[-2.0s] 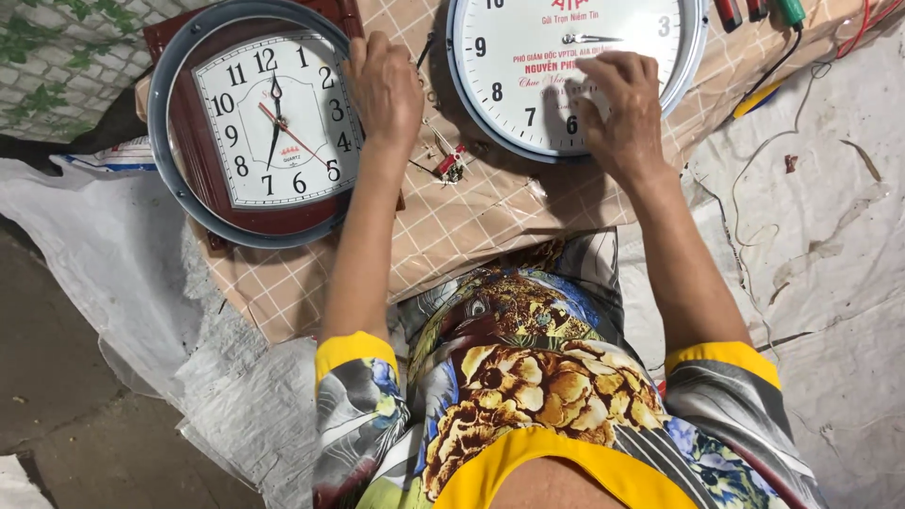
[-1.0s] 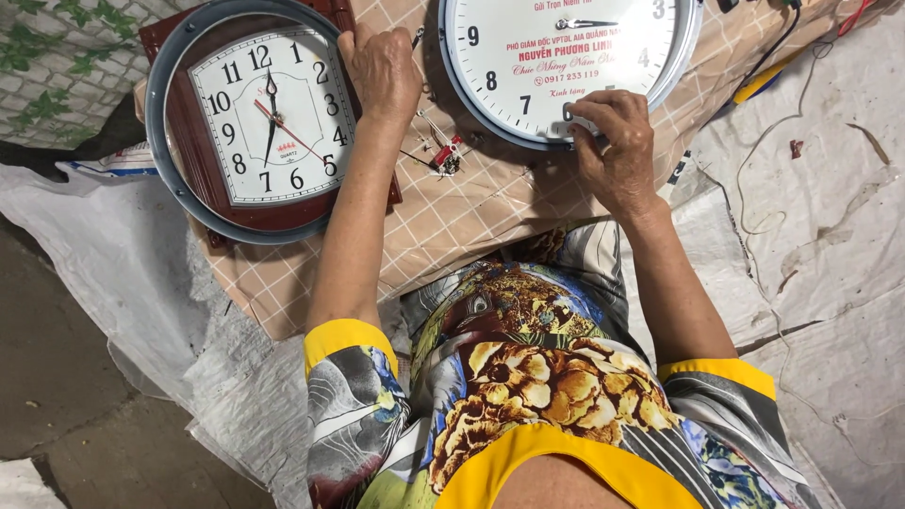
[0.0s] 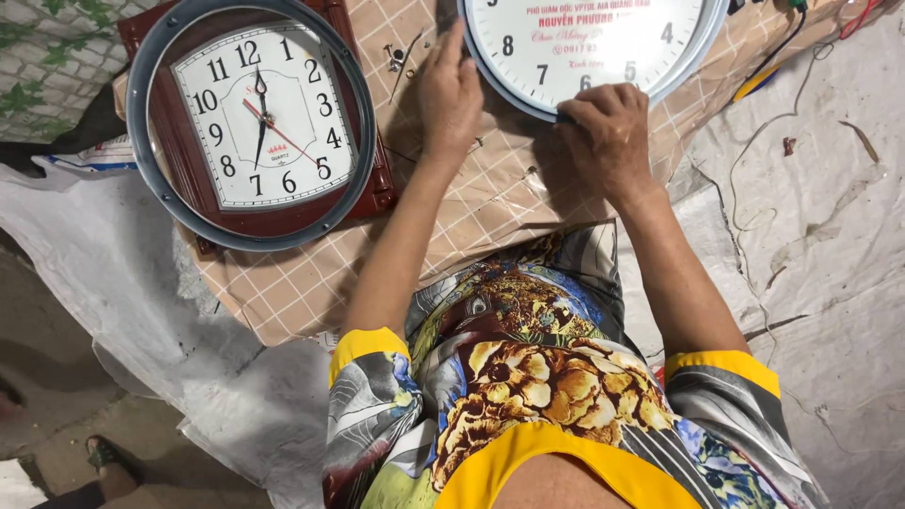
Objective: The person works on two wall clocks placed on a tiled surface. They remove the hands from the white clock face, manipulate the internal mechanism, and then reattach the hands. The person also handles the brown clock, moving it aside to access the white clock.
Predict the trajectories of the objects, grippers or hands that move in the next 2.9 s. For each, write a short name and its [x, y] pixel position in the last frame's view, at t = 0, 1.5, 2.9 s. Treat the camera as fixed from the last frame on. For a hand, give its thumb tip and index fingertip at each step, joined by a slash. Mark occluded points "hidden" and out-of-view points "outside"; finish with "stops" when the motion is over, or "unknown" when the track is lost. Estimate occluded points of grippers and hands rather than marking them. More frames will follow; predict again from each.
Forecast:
black clock hand with ring end: hidden [594, 29] outside
left hand: [465, 59]/[453, 21] [538, 42]/[534, 44] outside
right hand: [562, 124]/[565, 107] [568, 83]/[565, 66] outside

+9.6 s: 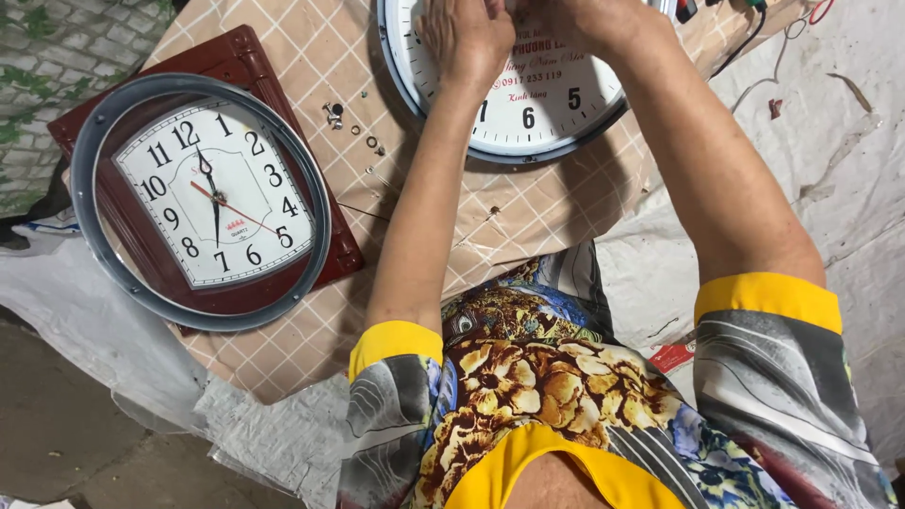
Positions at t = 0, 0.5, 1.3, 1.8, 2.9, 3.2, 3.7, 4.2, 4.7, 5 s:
black clock hand with ring end: hidden [536, 10] [540, 6] [543, 3] [544, 9] [542, 11] [484, 35] [425, 59] [367, 84] [375, 95]
left hand: [486, 17]/[489, 15] [501, 15]/[489, 13] [491, 7]/[484, 5] [512, 18]/[500, 23] [523, 16]/[517, 1] [522, 17]/[519, 7] [522, 11]/[525, 12] [421, 59]/[420, 51] [353, 112]/[357, 120] [363, 138]/[369, 129]

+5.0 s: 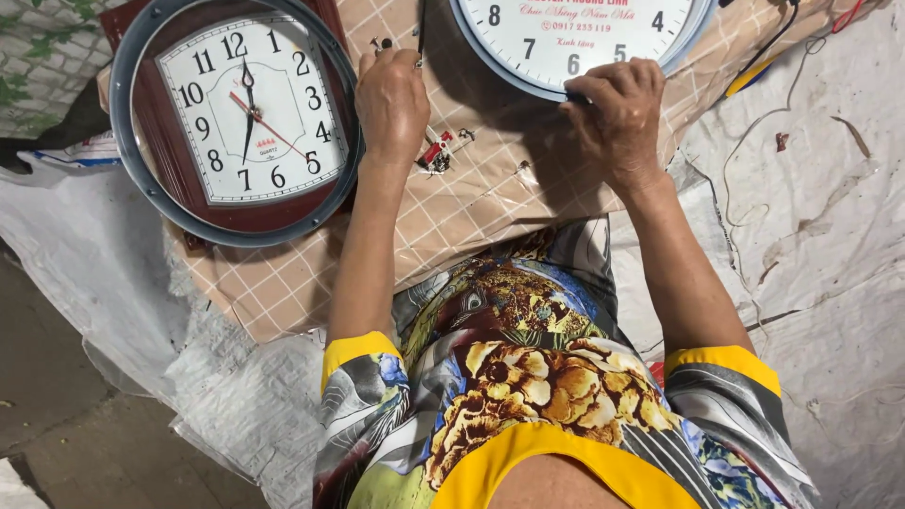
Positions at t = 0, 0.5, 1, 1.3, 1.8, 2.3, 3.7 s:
thin black clock hand: hidden hidden [531, 89] [597, 8] outside outside outside
left hand: [410, 65]/[417, 58] [423, 131]/[433, 121] [520, 100]/[526, 89] [573, 18]/[584, 5] outside outside outside
right hand: [559, 101]/[574, 83] [556, 111]/[564, 90] [534, 95]/[535, 82] outside/[624, 7] outside outside outside

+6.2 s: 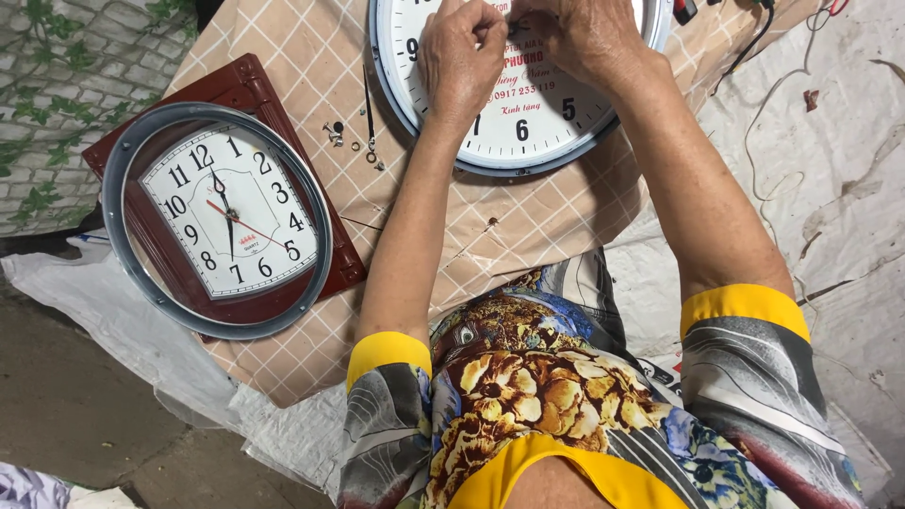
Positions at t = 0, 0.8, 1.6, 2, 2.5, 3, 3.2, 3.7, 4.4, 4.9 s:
left hand: [491, 30]/[496, 37] [502, 27]/[506, 23] [499, 23]/[500, 29] [487, 28]/[490, 31] [491, 26]/[485, 31] [483, 31]/[479, 33] [484, 20]/[478, 29] [479, 10]/[471, 25] [480, 13]/[476, 16] [490, 26]/[493, 25]

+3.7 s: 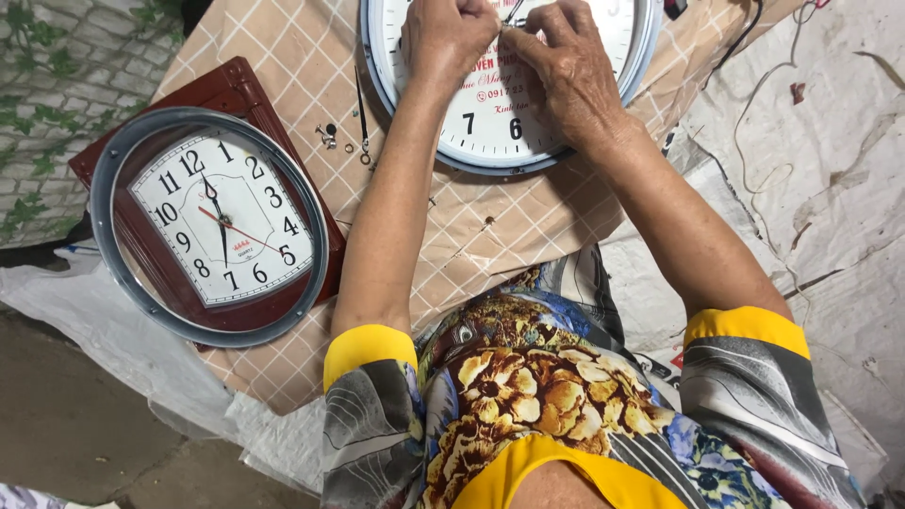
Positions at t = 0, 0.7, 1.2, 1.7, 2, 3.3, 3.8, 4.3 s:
left hand: [474, 13]/[466, 28] [475, 15]/[471, 18] [485, 28]/[488, 27] [489, 35]/[493, 31] [491, 38]/[494, 24] unknown
right hand: [526, 62]/[500, 29] [522, 55]/[504, 29] [535, 47]/[516, 17] [548, 48]/[511, 16] [531, 30]/[508, 19] [543, 66]/[511, 15] [541, 75]/[511, 19] [543, 66]/[514, 27]

